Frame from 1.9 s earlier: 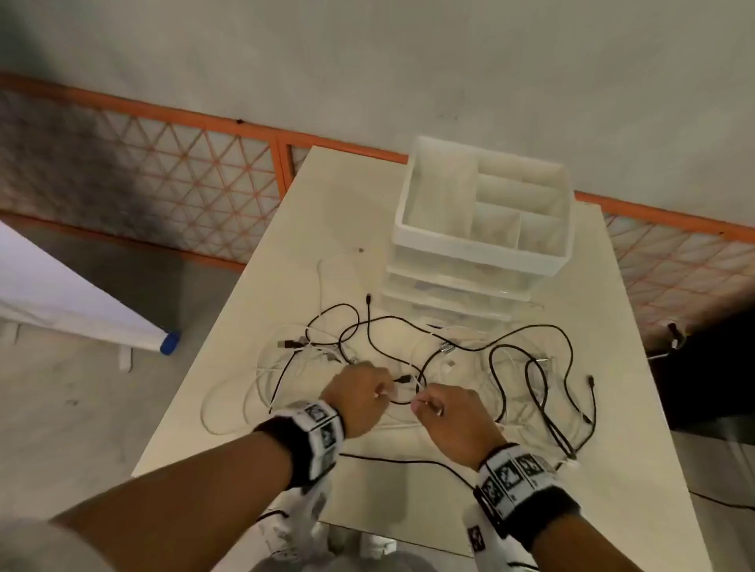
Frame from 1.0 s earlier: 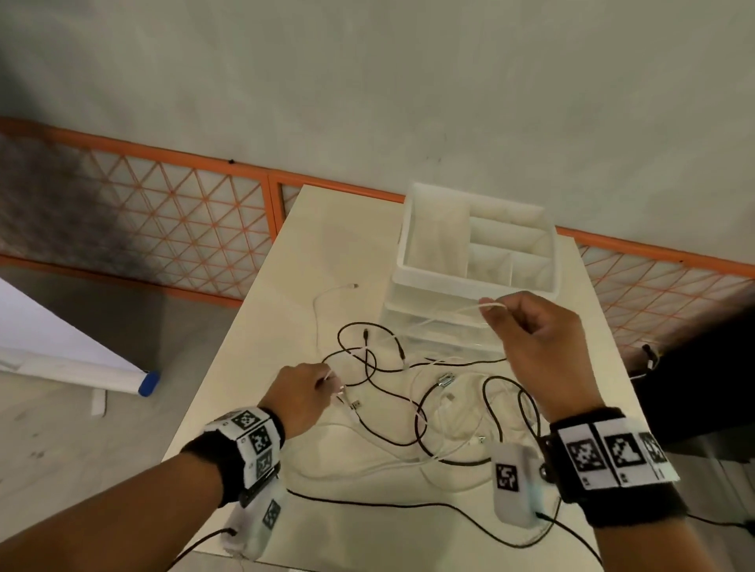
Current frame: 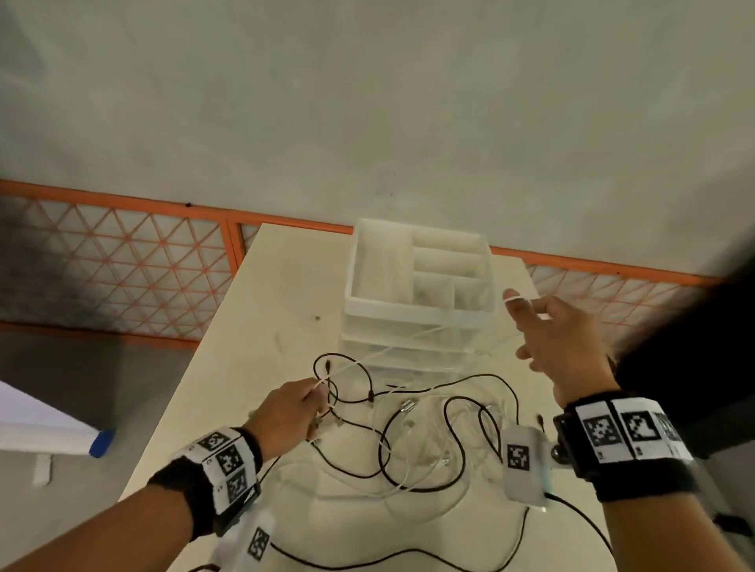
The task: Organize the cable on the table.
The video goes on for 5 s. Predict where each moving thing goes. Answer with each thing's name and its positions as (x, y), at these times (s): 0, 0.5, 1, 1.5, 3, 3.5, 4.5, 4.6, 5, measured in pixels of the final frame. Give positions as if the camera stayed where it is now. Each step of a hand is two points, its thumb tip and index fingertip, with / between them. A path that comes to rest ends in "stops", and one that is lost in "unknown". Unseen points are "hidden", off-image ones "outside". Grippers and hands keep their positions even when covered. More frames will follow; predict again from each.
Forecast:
thin white cable: (419, 334) (446, 330) (437, 329) (396, 391) (404, 386) (393, 338) (440, 393) (435, 394) (430, 393)
thick white cable: hidden hidden hidden hidden (522, 291) (418, 350) (534, 349) (535, 348) (465, 394)
left hand: (319, 392)/(321, 415) (339, 373)/(340, 403) (325, 376)/(335, 396) (361, 402)/(367, 425) (335, 367)/(334, 400) (313, 283)/(327, 312) (342, 373)/(347, 398) (336, 371)/(349, 393) (334, 351)/(341, 376)
right hand: (508, 284)/(513, 307) (542, 284)/(564, 268) (533, 296)/(571, 254) (405, 422)/(396, 391) (593, 266)/(576, 290) (500, 392)/(493, 407) (608, 217)/(589, 208) (604, 215)/(586, 201) (541, 403)/(516, 372)

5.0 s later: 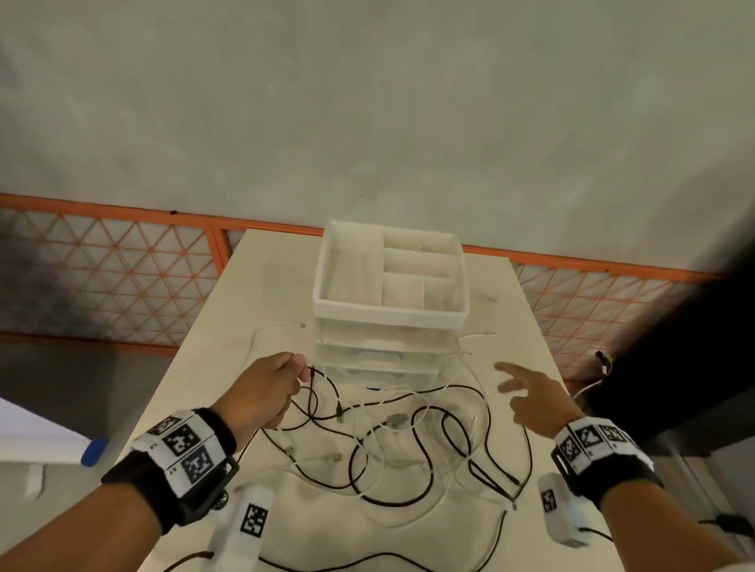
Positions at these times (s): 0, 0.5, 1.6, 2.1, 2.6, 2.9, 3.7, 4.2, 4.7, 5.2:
thin white cable: (395, 395) (410, 345) hidden hidden hidden hidden hidden hidden hidden hidden
thick white cable: (431, 395) (416, 344) (369, 381) (381, 407) (394, 401) (408, 398) (396, 401) (381, 387) (394, 407) (410, 399)
white USB cable: hidden hidden (356, 391) (426, 335) (470, 330) (391, 344) (395, 337) (381, 383) (394, 411) (392, 382)
thick black cable: (422, 448) (422, 448) (422, 448) (422, 448) (422, 448) (422, 448) (422, 448) (422, 448) (422, 448) (463, 430)
left hand: (298, 354)/(305, 379) (351, 320)/(363, 352) (326, 362)/(335, 390) (299, 364)/(302, 386) (282, 384)/(288, 406) (299, 373)/(308, 395) (333, 377)/(342, 400) (330, 365)/(298, 402) (299, 441)/(313, 452) (356, 387)/(359, 411)
right hand: (516, 403)/(492, 372) (425, 385)/(438, 398) (356, 434)/(351, 434) (516, 295)/(507, 294) (563, 295)/(549, 268) (513, 338)/(505, 291) (428, 346)/(423, 344) (415, 403)/(424, 409) (442, 411)/(449, 379) (383, 473)/(377, 475)

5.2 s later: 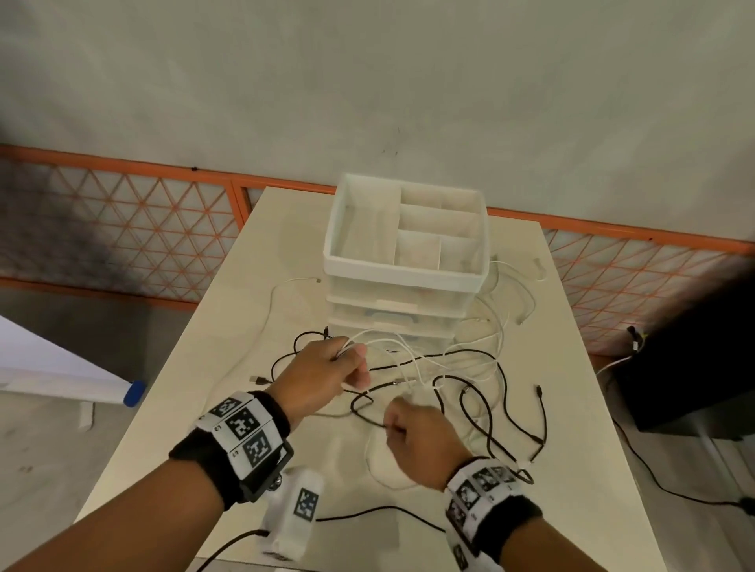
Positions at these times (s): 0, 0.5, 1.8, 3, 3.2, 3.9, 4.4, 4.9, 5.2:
thick white cable: (419, 360) (432, 348) (406, 347) (426, 341) (426, 340) (419, 316) (415, 383) (423, 372) (428, 365)
thick black cable: (460, 389) (465, 287) (463, 245) (437, 326) (449, 332) (384, 314) (436, 366) (504, 257) (448, 357)
long white cable: hidden hidden (467, 393) (467, 393) (467, 393) (397, 369) (451, 278) (417, 299) (452, 262)
left hand: (363, 345)/(366, 369) (373, 334)/(388, 357) (316, 293)/(299, 322) (327, 379)/(320, 397) (328, 366)/(340, 368) (338, 292)/(343, 315) (347, 315)/(345, 337) (405, 279)/(401, 300) (371, 294)/(372, 314)
right hand: (389, 430)/(383, 432) (478, 294)/(476, 290) (547, 181)/(566, 167) (495, 336)/(491, 329) (481, 342)/(505, 300) (384, 356)/(381, 367) (555, 275)/(554, 264) (419, 303)/(411, 291) (526, 208)/(519, 225)

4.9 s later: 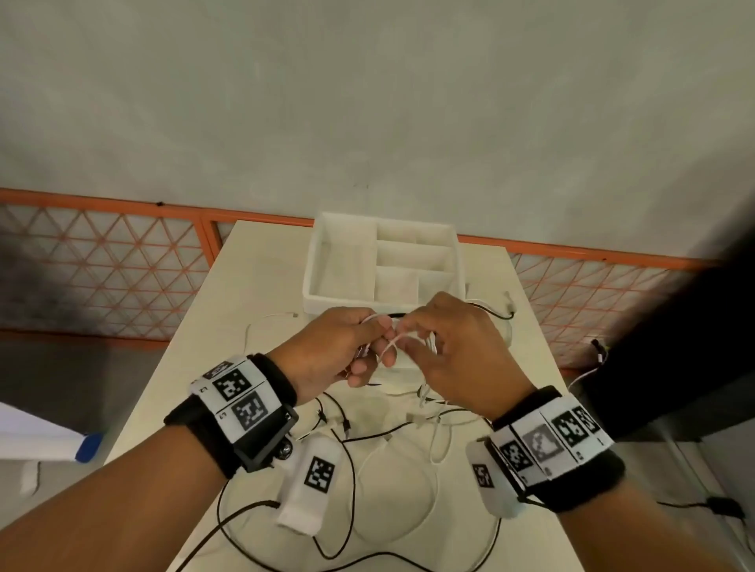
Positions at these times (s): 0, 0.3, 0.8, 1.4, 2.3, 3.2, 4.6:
thick white cable: (410, 410) (414, 403) (404, 406) (400, 393) (421, 404) (428, 404) (421, 399)
thick black cable: (490, 310) (438, 404) (422, 404) (424, 401) (427, 407) (424, 410) (403, 405)
long white cable: (401, 339) (432, 299) (451, 350) (418, 269) (448, 283) (479, 350) (475, 355)
left hand: (388, 318)/(386, 341) (354, 333)/(355, 354) (316, 346)/(322, 361) (355, 325)/(362, 342) (319, 365)/(319, 388) (330, 364)/(319, 390) (283, 378)/(277, 400)
right hand: (403, 342)/(395, 331) (498, 247)/(493, 263) (505, 270)/(495, 302) (443, 261)/(425, 289) (513, 258)/(503, 262) (544, 330)/(535, 324) (555, 300)/(544, 284)

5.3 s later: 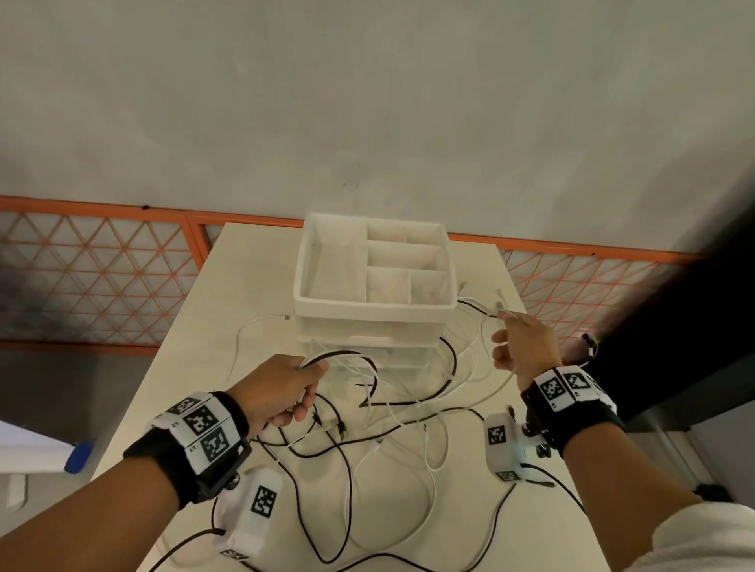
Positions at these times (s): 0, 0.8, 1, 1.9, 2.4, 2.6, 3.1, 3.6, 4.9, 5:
thick white cable: (419, 395) (384, 359) (397, 351) (406, 407) (406, 380) (427, 372) (412, 378) (418, 380) (395, 397) (402, 384)
thick black cable: (407, 402) (396, 365) (402, 342) (395, 403) (381, 339) (415, 355) (389, 382) (395, 386) (384, 399) (363, 386)
long white cable: (472, 395) (384, 362) (397, 351) (435, 416) hidden hidden hidden hidden hidden hidden
white charging cable: (389, 546) (389, 546) (389, 546) (427, 499) (377, 367) (391, 326) (406, 302) (386, 335) (365, 384) (361, 373)
thin black cable: (330, 561) (330, 561) (330, 561) (330, 561) (330, 561) (330, 561) (330, 561) (330, 561) (325, 523) (348, 446)
left hand: (326, 363)/(313, 387) (368, 369)/(334, 390) (335, 395)/(302, 431) (328, 399)/(326, 428) (364, 357)/(379, 374) (371, 353)/(379, 375) (348, 350)/(323, 363) (332, 352)/(331, 374) (313, 405)/(310, 421) (326, 409)/(324, 423)
right hand: (507, 319)/(497, 315) (396, 392)/(410, 397) (441, 345)/(445, 339) (364, 514)/(372, 503) (404, 338)/(400, 346) (416, 306)/(413, 310) (491, 297)/(492, 323) (480, 354)/(475, 320) (333, 489)/(342, 491) (340, 416)/(352, 439)

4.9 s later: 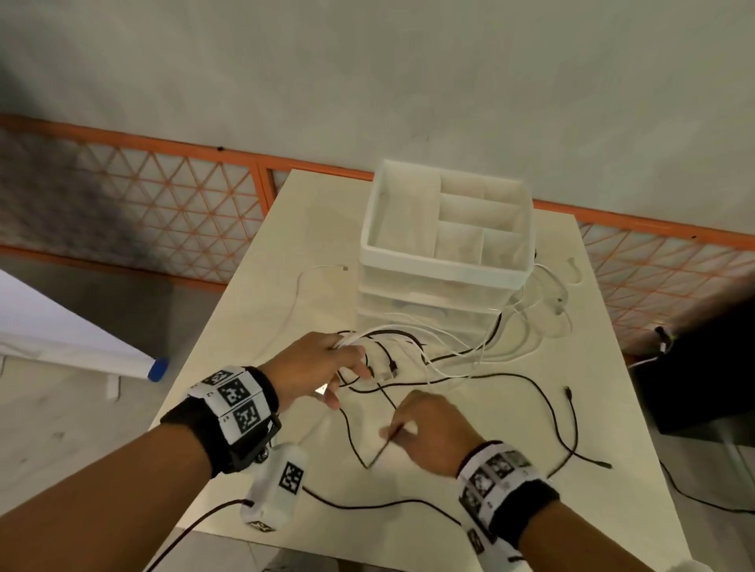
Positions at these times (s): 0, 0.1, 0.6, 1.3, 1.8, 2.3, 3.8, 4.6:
thick white cable: (454, 357) (463, 345) (455, 358) (466, 352) (475, 348) (479, 349) (435, 355) (443, 358)
thick black cable: (442, 357) (422, 342) (443, 359) (458, 272) (456, 346) (461, 351) (441, 357) (438, 349)
thin black cable: (372, 462) (404, 396) (491, 310) (467, 301) (517, 274) (540, 263) (420, 341) (415, 334)
left hand: (371, 353)/(366, 367) (384, 358)/(380, 371) (359, 326)/(347, 347) (446, 280)/(450, 299) (398, 288)/(396, 313) (394, 311)/(391, 333) (347, 355)/(344, 370) (377, 337)/(382, 362)
right hand: (380, 434)/(388, 437) (396, 367)/(405, 391) (592, 279)/(578, 291) (452, 296)/(448, 297) (571, 241)/(565, 273) (602, 200)/(601, 214) (386, 400)/(373, 378) (376, 375)/(366, 363)

